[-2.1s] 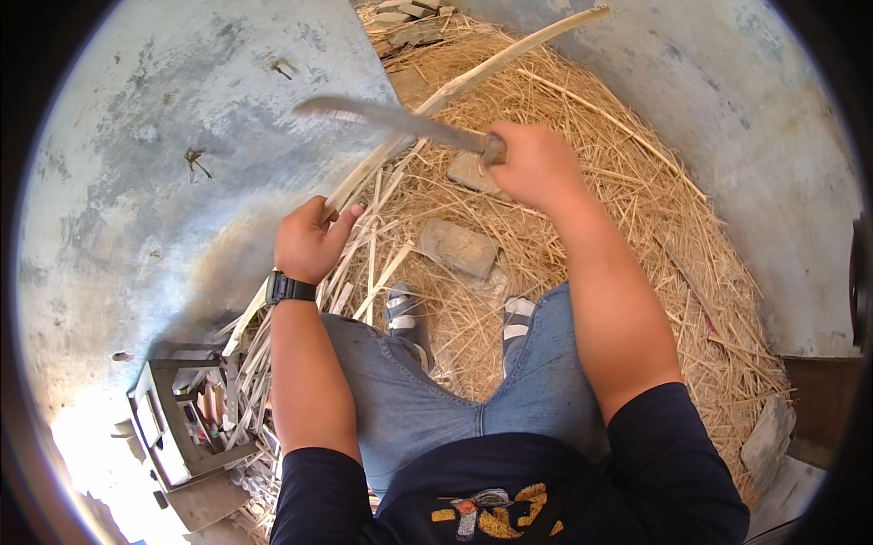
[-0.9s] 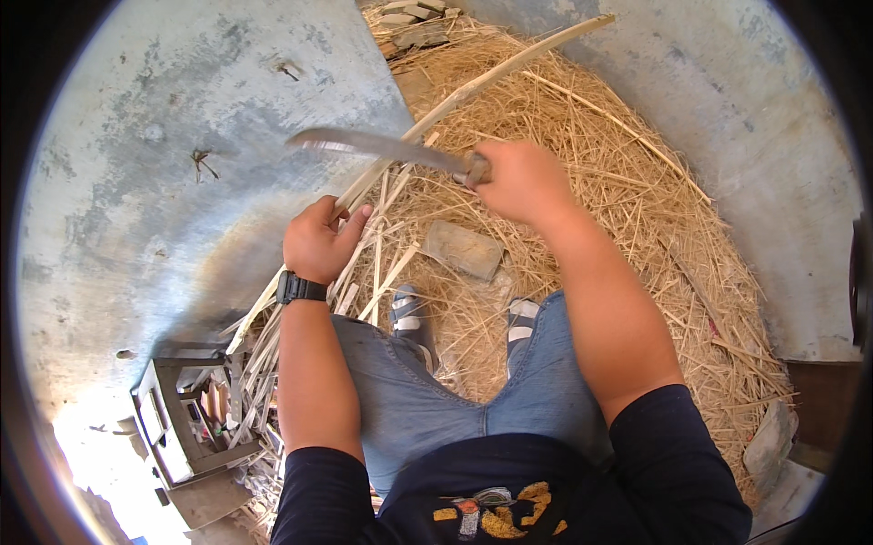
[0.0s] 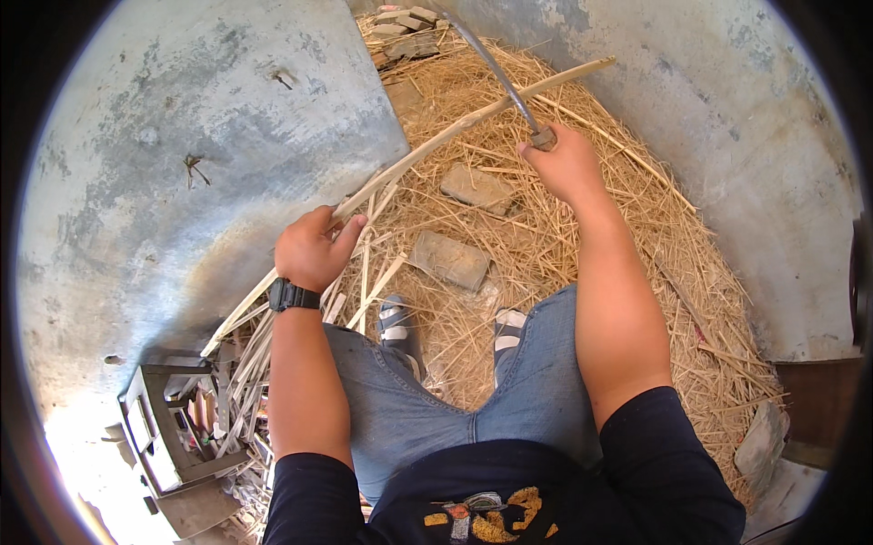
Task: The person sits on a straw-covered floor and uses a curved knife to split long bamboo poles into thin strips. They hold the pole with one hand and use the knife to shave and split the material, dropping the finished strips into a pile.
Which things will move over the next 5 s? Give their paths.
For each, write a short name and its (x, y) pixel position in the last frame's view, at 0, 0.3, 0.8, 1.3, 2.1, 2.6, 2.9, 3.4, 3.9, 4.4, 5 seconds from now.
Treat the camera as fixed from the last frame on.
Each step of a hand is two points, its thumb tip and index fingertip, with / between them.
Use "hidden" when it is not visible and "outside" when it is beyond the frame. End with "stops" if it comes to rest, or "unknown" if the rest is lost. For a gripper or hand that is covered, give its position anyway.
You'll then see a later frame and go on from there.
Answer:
curved knife with wooden handle: (507, 84) (407, 160) (419, 133) (466, 94) (412, 138) (425, 127) (465, 90) (424, 128) (499, 69) (524, 71) (507, 91)
thin pale bamboo strip: (401, 165) (404, 157) (401, 153) (390, 151) (385, 140) (390, 139) (389, 139) (385, 147) (388, 138) stops
left hand: (361, 219)/(333, 228) (361, 221)/(333, 230) (359, 218)/(331, 231) (352, 216)/(324, 230) (349, 213)/(321, 229) (351, 213)/(324, 228) (348, 214)/(320, 228) (348, 215)/(321, 232) (346, 213)/(321, 230) (327, 202)/(317, 216) (325, 202)/(316, 210)
right hand: (521, 148)/(532, 145) (476, 191)/(484, 174) (482, 182)/(488, 168) (506, 160)/(517, 155) (476, 175)/(486, 165) (484, 176)/(493, 166) (505, 151)/(515, 147) (464, 185)/(484, 174) (496, 151)/(516, 140) (518, 130)/(535, 132) (501, 153)/(516, 150)

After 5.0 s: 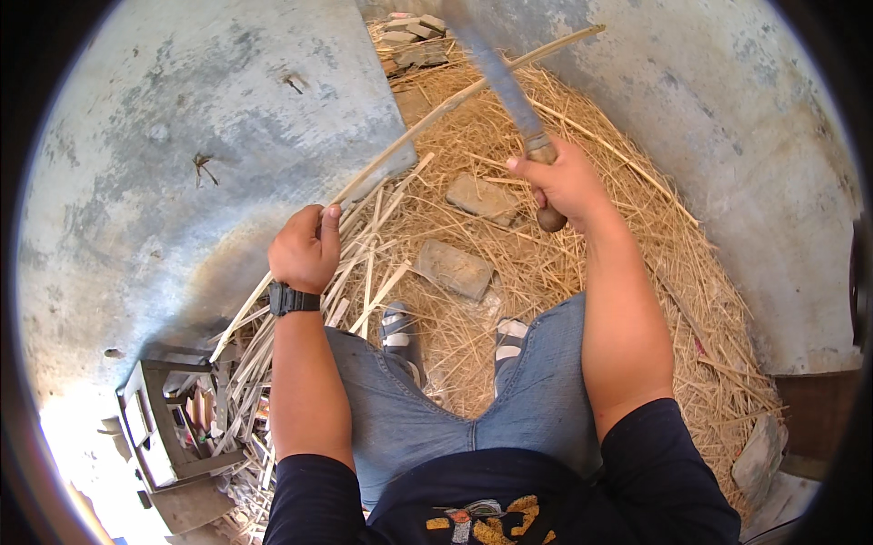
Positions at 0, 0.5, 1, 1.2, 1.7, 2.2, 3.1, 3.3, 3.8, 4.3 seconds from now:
curved knife with wooden handle: (516, 104) (481, 110) (496, 100) (471, 112) (487, 104) (502, 99) (415, 130) (449, 105) (445, 112) (450, 116)
thin pale bamboo strip: (396, 146) (394, 147) (390, 142) (384, 145) (392, 144) (403, 150) (408, 153) (407, 155) (401, 161) (406, 168)
left hand: (334, 207)/(324, 215) (334, 208)/(320, 214) (333, 206)/(316, 208) (329, 206)/(312, 208) (335, 208)/(322, 215) (343, 213)/(335, 233) (350, 217)/(346, 243) (365, 231)/(350, 248) (368, 233)/(341, 241) (375, 235)/(342, 246)
right hand: (508, 164)/(524, 162) (496, 182)/(506, 169) (502, 171)/(521, 166) (495, 185)/(508, 176) (496, 174)/(512, 171) (502, 163)/(515, 156) (474, 186)/(487, 171) (488, 173)/(504, 161) (485, 170)/(503, 159) (486, 179)/(505, 164)

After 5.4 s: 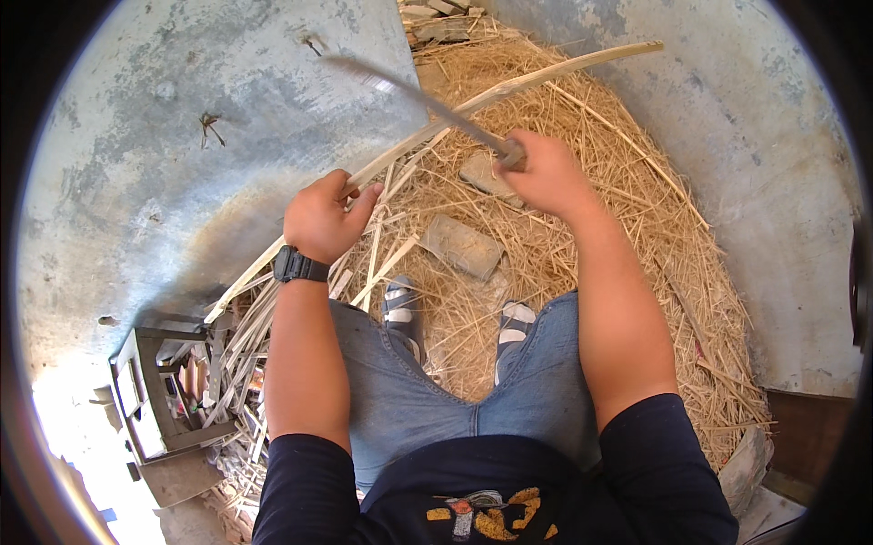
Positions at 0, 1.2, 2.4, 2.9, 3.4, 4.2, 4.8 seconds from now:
curved knife with wooden handle: (439, 109) (470, 91) (451, 100) (466, 97) (495, 79) (504, 69) (555, 82)
thin pale bamboo strip: (420, 136) (386, 122) (413, 132) (416, 134) (408, 126) (400, 113) (425, 123)
right hand: (501, 168)/(505, 154) (523, 154)/(526, 144) (506, 157)/(518, 147) (506, 163)/(513, 151) (523, 149)/(528, 141) (533, 145)/(539, 135) (558, 131)/(566, 130)

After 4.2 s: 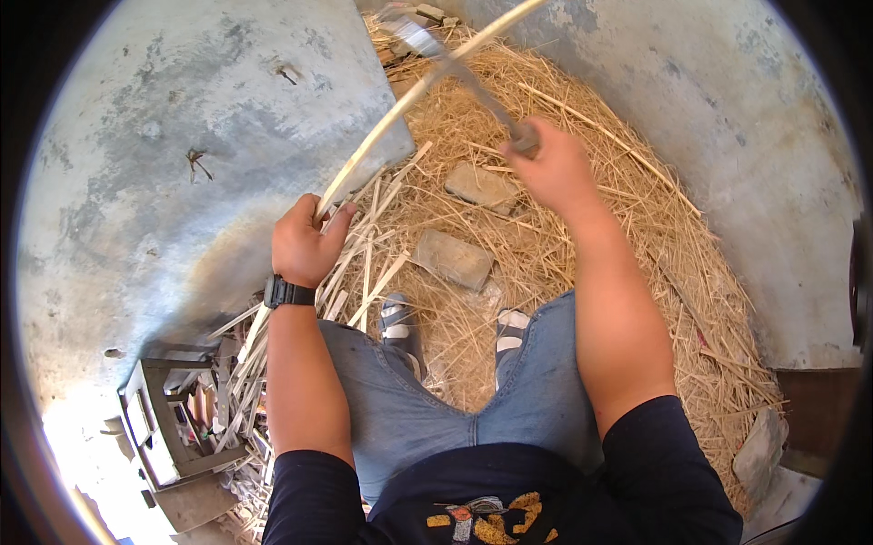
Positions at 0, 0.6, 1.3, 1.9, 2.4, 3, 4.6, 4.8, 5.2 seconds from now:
curved knife with wooden handle: (471, 82) (523, 89) (514, 123) (573, 119) (567, 122) (567, 113) (591, 133) (594, 131) (584, 133)
thin pale bamboo strip: (375, 135) (400, 143) (367, 151) (218, 390) (284, 533) hidden hidden hidden hidden
narrow whitish bamboo strip: hidden hidden hidden hidden hidden hidden (260, 362) (239, 338) (263, 360)
left hand: (346, 209)/(320, 221) (356, 215)/(329, 224) (335, 216)/(301, 233) (261, 475)/(270, 489) outside (352, 501)/(348, 509) (277, 391)/(270, 390) (233, 369)/(225, 370) (279, 395)/(272, 397)
right hand: (506, 154)/(512, 143) (530, 138)/(539, 135) (508, 157)/(515, 141) (544, 140)/(557, 151) (539, 131)/(551, 144) (539, 129)/(550, 139) (574, 151)/(580, 159) (576, 151)/(583, 160) (568, 151)/(582, 165)

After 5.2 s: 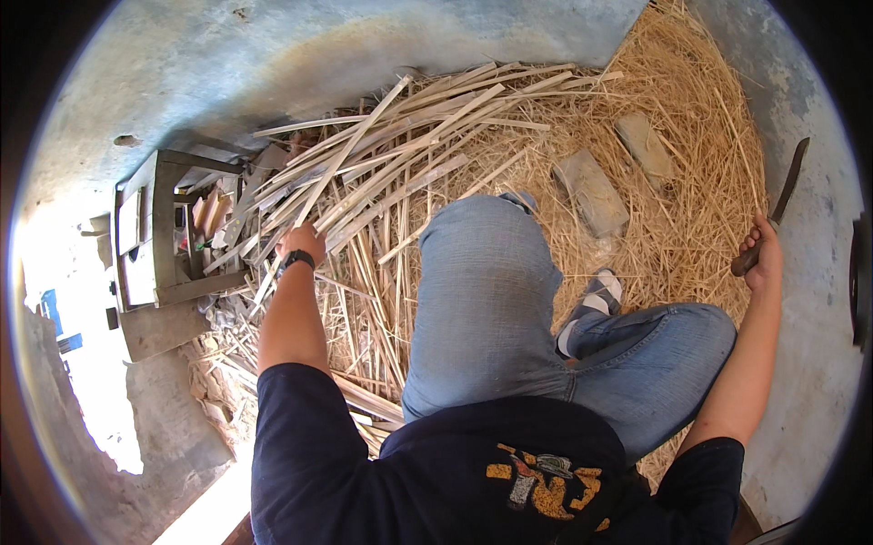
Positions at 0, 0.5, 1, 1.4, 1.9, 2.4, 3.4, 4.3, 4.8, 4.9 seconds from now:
curved knife with wooden handle: (779, 210) (777, 208) (774, 206) (772, 209) (774, 212) (780, 208) (794, 208) (807, 209) (819, 196) (818, 189)
long tan bamboo strip: (409, 151) (395, 157) (410, 125) (419, 138) (428, 149) (498, 137) (526, 101) (627, 160) (684, 148) (692, 148)
left hand: (324, 235)/(312, 234) (294, 228)/(284, 225) (234, 192)/(213, 186) (186, 225)/(161, 219) (145, 258)/(129, 256) (148, 286)/(140, 281) (151, 294)/(134, 294) (219, 252)/(194, 244) (642, 135)/(647, 81) (721, 162)/(730, 116)
right hand: (759, 208)/(760, 227) (755, 209)/(757, 222) (750, 209)/(752, 222) (750, 214)/(752, 229) (750, 215)/(753, 234) (756, 212)/(758, 232) (767, 214)/(761, 223) (786, 202)/(769, 188) (787, 204)/(778, 183) (780, 208)/(775, 186)

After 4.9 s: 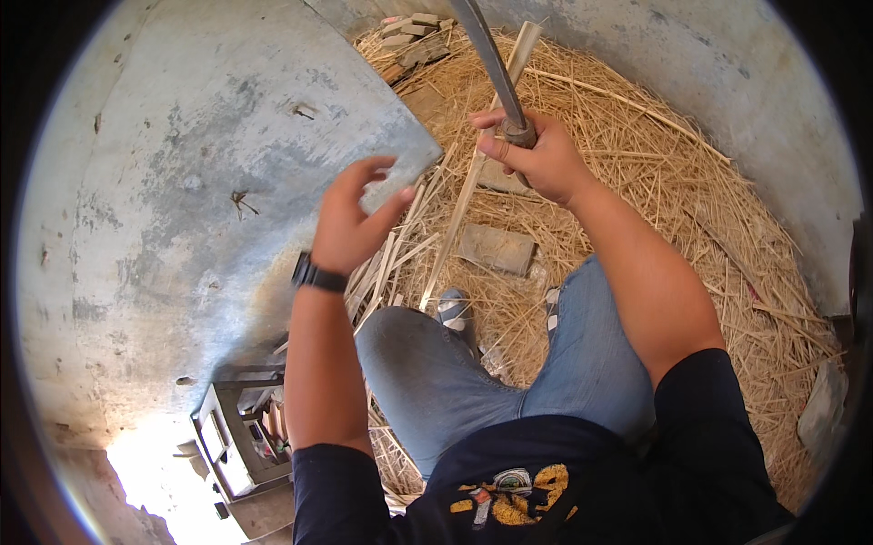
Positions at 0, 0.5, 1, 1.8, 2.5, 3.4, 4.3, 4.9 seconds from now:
curved knife with wooden handle: (498, 74) (573, 72) (593, 73) (488, 95) (467, 99) (416, 125) (391, 181) (392, 192)
long tan bamboo strip: (477, 163) (445, 127) (390, 133) (337, 161) (343, 177) (360, 156) (339, 159) (342, 173)
left hand: (408, 195)/(392, 162) (444, 120)/(445, 119) (372, 101)/(365, 107) (269, 56)/(275, 46) (114, 88)/(169, 48) (70, 145)/(210, 28) (77, 163)/(197, 45) (102, 121)/(190, 52)
right hand: (478, 146)/(480, 131) (529, 122)/(521, 111) (570, 123)/(576, 125) (503, 168)/(519, 151) (505, 167)/(510, 147) (468, 251)/(467, 208) (456, 267)/(460, 225) (451, 267)/(461, 232)

